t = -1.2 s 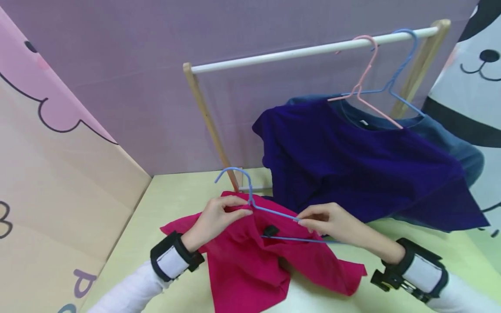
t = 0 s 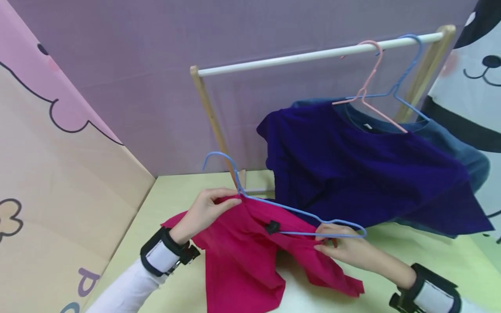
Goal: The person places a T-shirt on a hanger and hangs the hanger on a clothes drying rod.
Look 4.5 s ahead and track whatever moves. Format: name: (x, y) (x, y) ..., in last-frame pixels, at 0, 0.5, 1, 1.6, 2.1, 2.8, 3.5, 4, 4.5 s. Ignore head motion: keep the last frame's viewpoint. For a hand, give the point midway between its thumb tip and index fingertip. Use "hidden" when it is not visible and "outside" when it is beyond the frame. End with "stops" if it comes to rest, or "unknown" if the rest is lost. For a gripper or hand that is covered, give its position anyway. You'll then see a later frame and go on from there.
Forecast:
magenta T-shirt: (252, 248) (260, 247) (264, 248) (267, 251) (269, 251) (271, 252) (280, 258) (298, 236) (323, 187)
light blue hanger: (245, 196) (240, 196) (251, 203) (273, 208) (277, 208) (292, 209) (294, 202) (319, 172) (344, 108)
left hand: (243, 200) (237, 200) (247, 207) (269, 211) (273, 210) (268, 214) (258, 204) (241, 200) (237, 208)
right hand: (317, 247) (345, 236) (350, 226) (319, 224) (323, 231) (335, 232) (350, 239) (370, 214) (389, 163)

